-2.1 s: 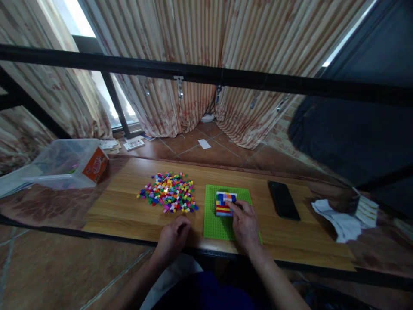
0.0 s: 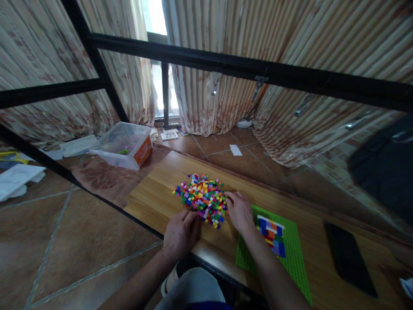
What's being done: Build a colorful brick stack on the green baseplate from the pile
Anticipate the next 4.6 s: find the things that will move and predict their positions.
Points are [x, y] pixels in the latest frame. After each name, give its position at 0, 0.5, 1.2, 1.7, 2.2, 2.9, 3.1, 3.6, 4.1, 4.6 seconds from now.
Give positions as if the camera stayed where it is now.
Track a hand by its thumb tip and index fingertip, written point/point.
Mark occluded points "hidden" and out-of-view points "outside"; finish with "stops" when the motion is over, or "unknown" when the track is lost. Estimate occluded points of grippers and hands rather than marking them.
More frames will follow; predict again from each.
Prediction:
small magenta brick: [226, 200] [229, 205] [211, 227] [213, 229] [213, 230] [217, 235] [220, 236] [253, 239] [289, 230] [287, 228]
left hand: [198, 220]/[199, 219] [199, 221]/[200, 219] [214, 228]/[213, 235] [214, 226]/[211, 225] [217, 231]/[214, 235] [218, 240]/[218, 233] [219, 239]/[218, 234] [221, 244]/[222, 240] stops
right hand: [228, 198]/[224, 195] [232, 205]/[229, 205] [215, 232]/[209, 231] [226, 222]/[222, 217] [217, 230]/[212, 234] [227, 232]/[222, 226] [221, 241]/[216, 236] [254, 240]/[249, 237] [286, 230]/[282, 227] [289, 227]/[280, 227]

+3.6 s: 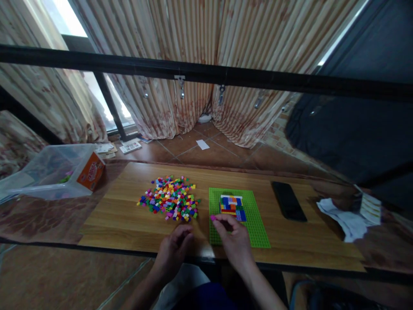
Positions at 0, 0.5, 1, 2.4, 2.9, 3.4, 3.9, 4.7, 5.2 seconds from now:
small magenta brick: [213, 219] [243, 200] stops
small magenta brick: hidden hidden hidden hidden [172, 211] [191, 231] [176, 229] [200, 231] [223, 202]
left hand: [192, 235]/[194, 231] [193, 236]/[195, 232] [192, 236]/[196, 233] [172, 219]/[173, 214] [177, 215]/[178, 215] [198, 233]/[195, 234] [179, 230]/[179, 221] [200, 233]/[201, 221] [220, 219]/[221, 201]
right hand: [216, 219]/[214, 219] [243, 201]/[241, 200] [245, 198]/[241, 200] [254, 207]/[253, 207] [252, 210]/[249, 208] [193, 230]/[191, 230] [189, 212]/[185, 212] [203, 236]/[198, 229] [225, 203]/[221, 200]

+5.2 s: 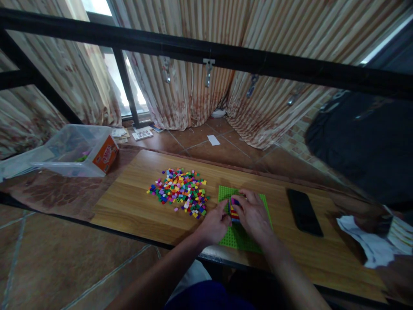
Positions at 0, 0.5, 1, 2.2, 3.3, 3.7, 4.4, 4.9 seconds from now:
small green brick: hidden hidden hidden hidden hidden [201, 205] [232, 208] [236, 206]
left hand: [228, 219]/[230, 201] [231, 219]/[230, 200] [233, 219]/[231, 202] [187, 222]/[191, 216] [202, 214]/[206, 212] [204, 207]/[206, 205] [233, 208]/[232, 207] [234, 208]/[239, 208]
right hand: [235, 204]/[231, 199] [237, 202]/[235, 194] [234, 197]/[234, 194] [274, 222]/[270, 219] stops

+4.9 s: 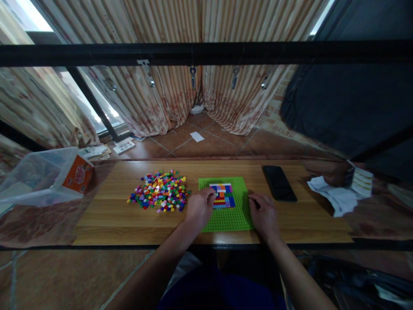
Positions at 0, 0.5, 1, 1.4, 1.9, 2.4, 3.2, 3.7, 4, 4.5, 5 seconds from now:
small lime brick: hidden hidden hidden hidden hidden hidden [172, 183] [211, 197] [216, 194] [215, 194] hidden
left hand: [213, 196]/[218, 195] [214, 194]/[217, 196] [215, 194]/[214, 191] [216, 194]/[215, 191] [183, 192]/[187, 186] [185, 189]/[187, 186] [173, 188]/[177, 186] [211, 198]/[213, 197] [216, 197]/[221, 194] [214, 197]/[217, 193] [215, 194]/[217, 196]

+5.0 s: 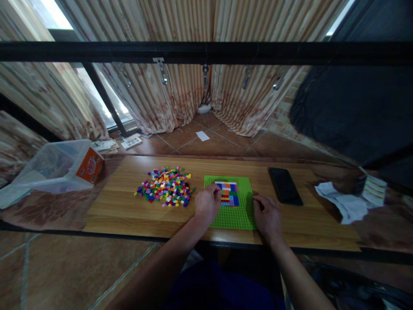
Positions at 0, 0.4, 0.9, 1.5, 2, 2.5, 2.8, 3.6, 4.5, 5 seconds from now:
small red brick: hidden hidden hidden hidden [182, 175] [221, 189] [227, 192] [229, 193] [231, 192] hidden
left hand: [219, 192]/[221, 194] [219, 191]/[222, 194] [218, 192]/[221, 194] [184, 184]/[188, 185] [183, 185]/[186, 185] [217, 194]/[224, 192] [226, 196]/[232, 194] [231, 195]/[230, 194] [233, 195]/[233, 193] [230, 192]/[231, 193]

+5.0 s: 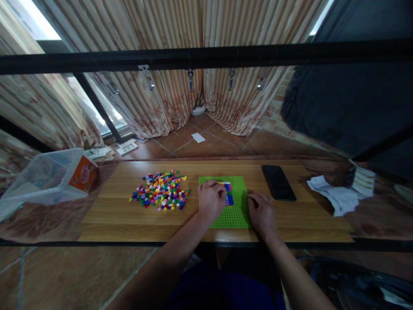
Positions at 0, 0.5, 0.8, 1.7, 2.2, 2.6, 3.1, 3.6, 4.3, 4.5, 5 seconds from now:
left hand: [224, 192]/[226, 193] [225, 195]/[227, 194] [185, 198]/[190, 193] [165, 204]/[169, 197] [165, 202]/[168, 199] [166, 202]/[169, 199] [166, 201]/[168, 199] [161, 195]/[167, 195] [167, 194]/[175, 192] [168, 193]/[176, 193] [171, 192]/[175, 191]

